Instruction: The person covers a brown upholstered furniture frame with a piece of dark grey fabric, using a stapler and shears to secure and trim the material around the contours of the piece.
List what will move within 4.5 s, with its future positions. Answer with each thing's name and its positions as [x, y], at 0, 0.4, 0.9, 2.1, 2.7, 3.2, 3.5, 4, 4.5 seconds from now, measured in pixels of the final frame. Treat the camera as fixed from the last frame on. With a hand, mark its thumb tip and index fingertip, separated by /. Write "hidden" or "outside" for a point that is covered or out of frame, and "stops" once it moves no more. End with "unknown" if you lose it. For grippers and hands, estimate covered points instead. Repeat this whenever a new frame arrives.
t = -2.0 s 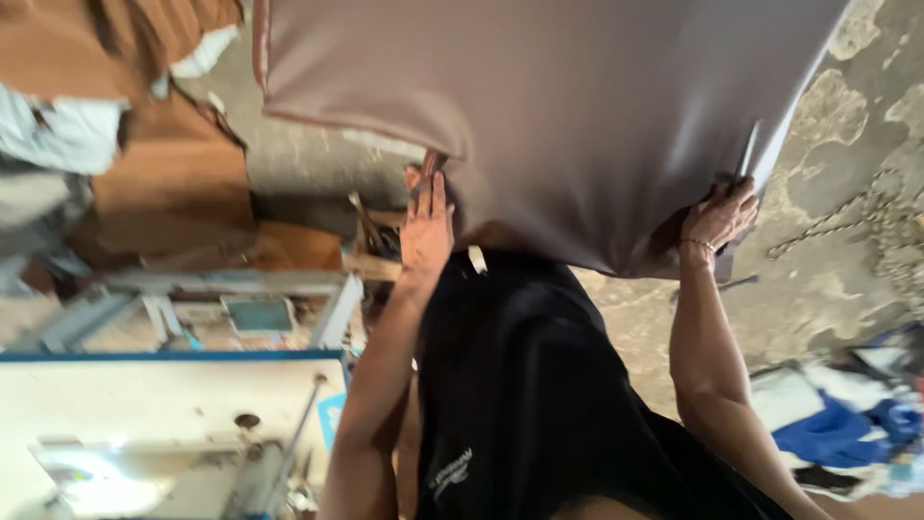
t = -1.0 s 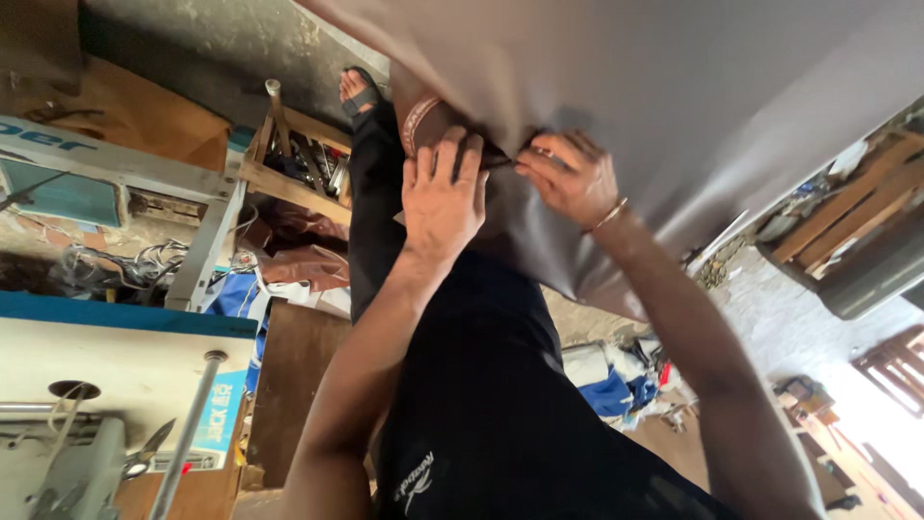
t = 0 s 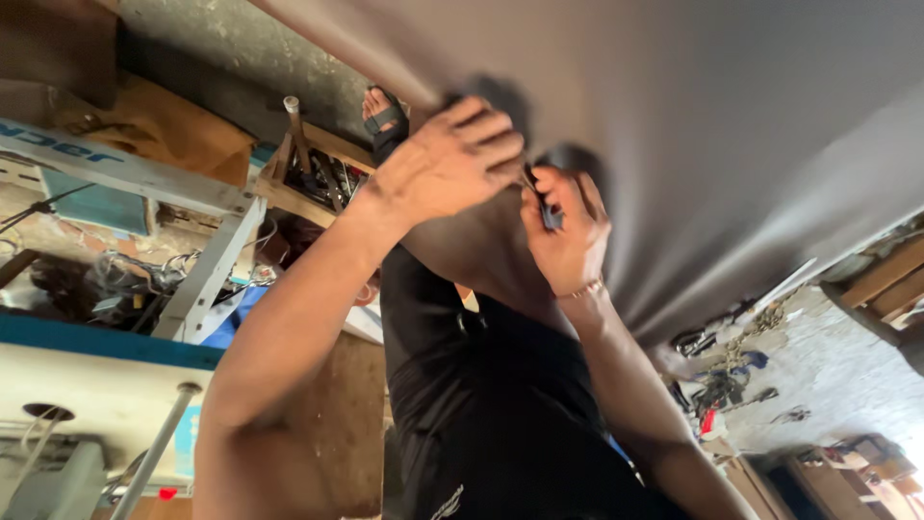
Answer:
large dark grey-brown fabric sheet: [679, 79] [622, 56] [607, 54] outside outside outside outside outside outside
black-handled shears: [729, 315] [729, 315] [729, 315] [780, 318] [905, 495] [167, 71] outside outside outside
left hand: [493, 169]/[499, 161] [496, 194]/[510, 175] [525, 250]/[515, 249] [203, 113]/[216, 126] [543, 331]/[586, 307] [80, 75]/[138, 10] outside outside outside
right hand: [531, 191]/[539, 177] [534, 204]/[535, 189] [509, 194]/[526, 166] [771, 285]/[799, 312] [844, 448]/[830, 416] [375, 143]/[351, 115] [314, 85]/[309, 33] [300, 83]/[284, 45] [219, 150]/[235, 157]

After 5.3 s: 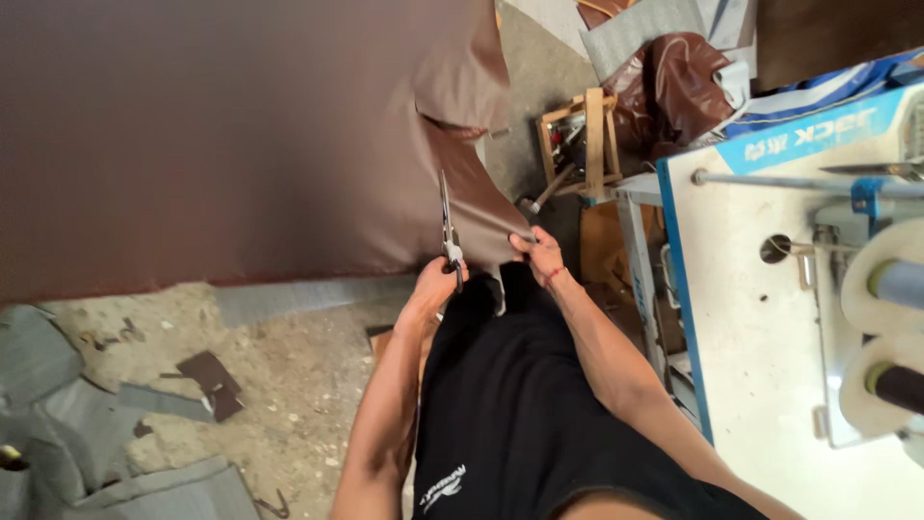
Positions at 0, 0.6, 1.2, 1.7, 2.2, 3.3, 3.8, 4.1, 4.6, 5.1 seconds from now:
large dark grey-brown fabric sheet: [231, 116] [209, 65] [198, 57] [198, 57] [233, 58] [335, 43] [334, 19] [324, 29] [319, 18] [324, 10]
black-handled shears: [449, 238] [449, 184] [475, 221] [724, 290] [748, 291] hidden hidden hidden hidden hidden
small grey-brown fabric offcut: [484, 214] [498, 202] [569, 230] hidden hidden hidden hidden hidden hidden hidden
left hand: [465, 268]/[462, 266] [466, 214]/[463, 220] [482, 252]/[485, 261] [532, 306]/[532, 286] [409, 274]/[423, 269] [420, 255]/[444, 263] [433, 252]/[446, 247] [420, 254]/[440, 256] [430, 245]/[432, 243] [420, 226]/[429, 224]
right hand: [511, 232]/[515, 227] [531, 220]/[539, 220] [575, 249]/[601, 225] [703, 301]/[734, 288] [654, 265]/[678, 246] [433, 265]/[447, 262] [425, 264]/[429, 262] [427, 262]/[430, 264] [422, 259]/[426, 259] [420, 258]/[433, 253]

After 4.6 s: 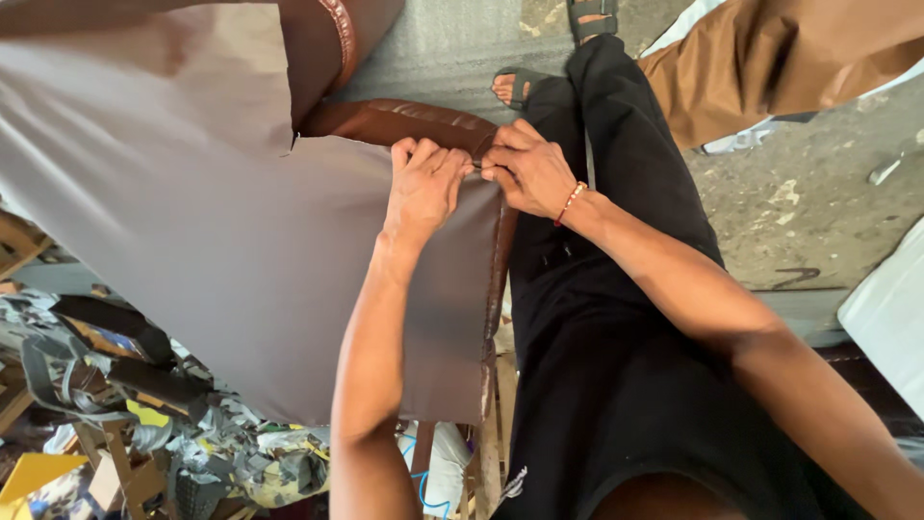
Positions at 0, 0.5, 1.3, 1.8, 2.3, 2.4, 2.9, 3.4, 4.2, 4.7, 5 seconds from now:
large dark grey-brown fabric sheet: [238, 224] [233, 213] [221, 223] [211, 201] [216, 201] [218, 203] [219, 194] [215, 204] [230, 222] [252, 263] [272, 275]
left hand: [467, 165]/[464, 161] [437, 176]/[435, 165] [356, 181]/[341, 164] [318, 182]/[304, 173] [296, 169]/[286, 160] [289, 168]/[284, 163] [284, 176]/[281, 168] [257, 179]/[251, 160] [249, 163]/[229, 162] [266, 173]/[254, 171] [255, 174]/[249, 177]
right hand: [489, 173]/[491, 167] [485, 180]/[478, 162] [428, 177]/[419, 166] [369, 180]/[343, 163] [359, 175]/[352, 172] [362, 175]/[354, 172] [301, 176]/[285, 163] [295, 171]/[278, 168] [274, 167]/[265, 164] [274, 167]/[261, 164] [186, 118]/[113, 46]

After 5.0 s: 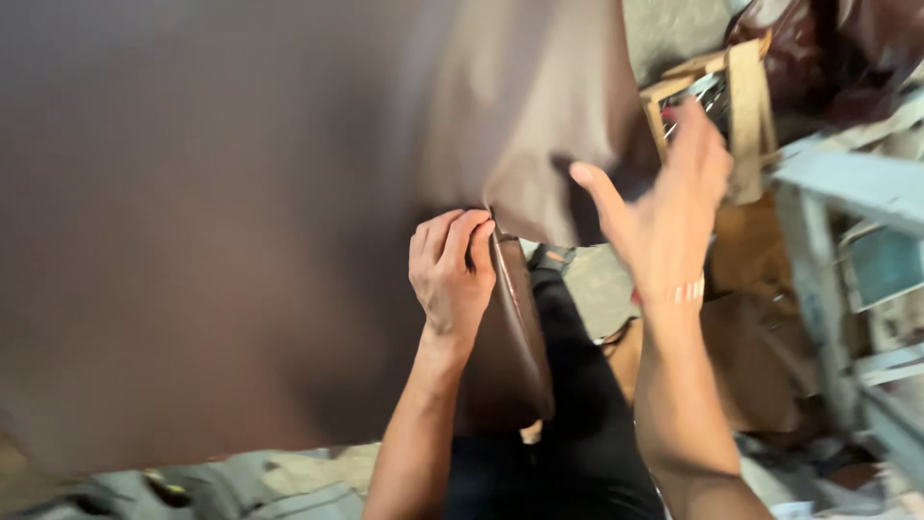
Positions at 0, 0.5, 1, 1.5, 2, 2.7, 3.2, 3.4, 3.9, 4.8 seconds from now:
large dark grey-brown fabric sheet: [245, 188] [263, 221] [279, 235] [283, 246] [293, 220] [331, 178] [202, 117] [181, 118] [171, 144] [411, 158]
left hand: [486, 222]/[482, 216] [490, 223]/[479, 214] [486, 222]/[471, 215] [480, 220]/[465, 213] [494, 223]/[485, 217] [502, 258]/[491, 251] [499, 260]/[493, 251] [505, 237]/[493, 226] [488, 245]/[511, 236] [519, 302]/[532, 294]
right hand: [578, 173]/[677, 118] [574, 118]/[616, 98] [532, 171]/[521, 155] [530, 226]/[494, 194] [510, 278]/[513, 278] [519, 366]/[543, 355] [527, 350]/[535, 344] [531, 317]/[542, 312] [527, 310]/[535, 311] [541, 371]/[559, 364]

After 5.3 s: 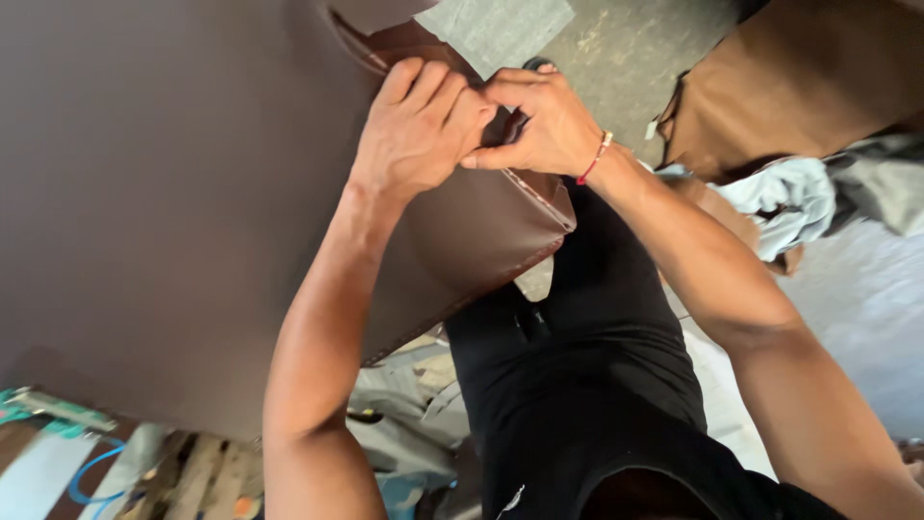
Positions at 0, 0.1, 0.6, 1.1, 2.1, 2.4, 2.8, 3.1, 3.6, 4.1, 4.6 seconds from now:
large dark grey-brown fabric sheet: [180, 188] [142, 228] [383, 264] [110, 129] outside outside outside outside [320, 8] [326, 5] [359, 20]
teal pneumatic staple gun: [51, 413] [51, 413] [51, 413] [189, 355] [439, 250] [434, 258] [450, 306] [456, 291] [460, 290] [454, 287] [487, 305]
left hand: [480, 110]/[470, 107] [482, 118]/[459, 108] [244, 219]/[239, 211] [120, 208]/[96, 186] [461, 270]/[452, 224] [454, 277]/[451, 234] [480, 301]/[465, 269] [486, 280]/[471, 253] [493, 277]/[477, 248] [494, 280]/[480, 255] [532, 299]/[519, 264]
right hand: [473, 165]/[489, 116] [465, 156]/[479, 115] [527, 204]/[556, 171] [497, 84]/[493, 32] [477, 134]/[474, 81] [474, 136]/[470, 80] [555, 189]/[560, 149] [557, 198]/[569, 173] [555, 202]/[565, 176] [558, 204]/[566, 178] [573, 215]/[588, 193]

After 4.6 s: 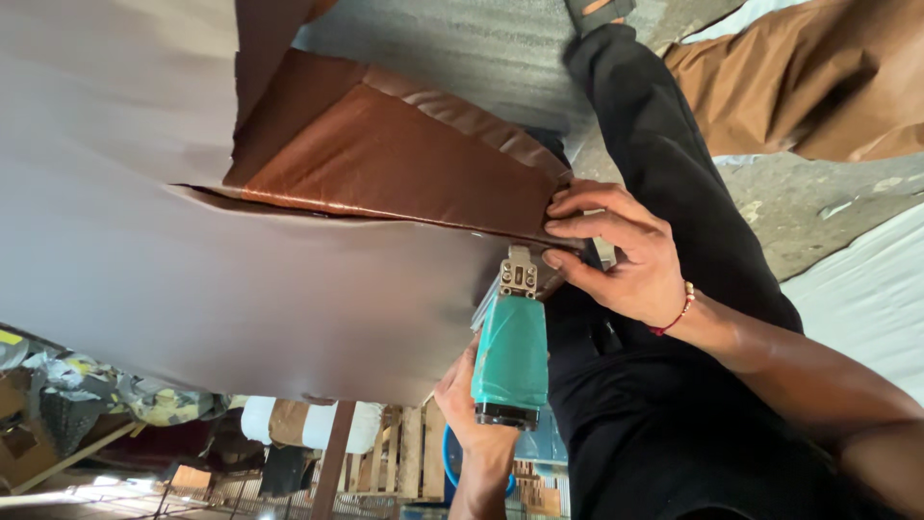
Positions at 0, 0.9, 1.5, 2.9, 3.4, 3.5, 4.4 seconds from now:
large dark grey-brown fabric sheet: [152, 238] [192, 239] [183, 238] outside [32, 217] [33, 215] [8, 216]
teal pneumatic staple gun: [510, 344] [572, 343] [576, 341] [184, 338] [245, 311] [241, 308] [233, 308]
left hand: [530, 359]/[503, 325] [558, 368]/[531, 320] [562, 365]/[531, 318] [346, 344]/[306, 286] [373, 331]/[340, 284] [371, 333]/[339, 282] [363, 324]/[337, 277]
right hand: [550, 256]/[553, 230] [577, 265]/[572, 224] [599, 238]/[585, 212] [217, 194]/[225, 167] [257, 194]/[255, 173] [254, 187]/[255, 172] [242, 183]/[245, 157]

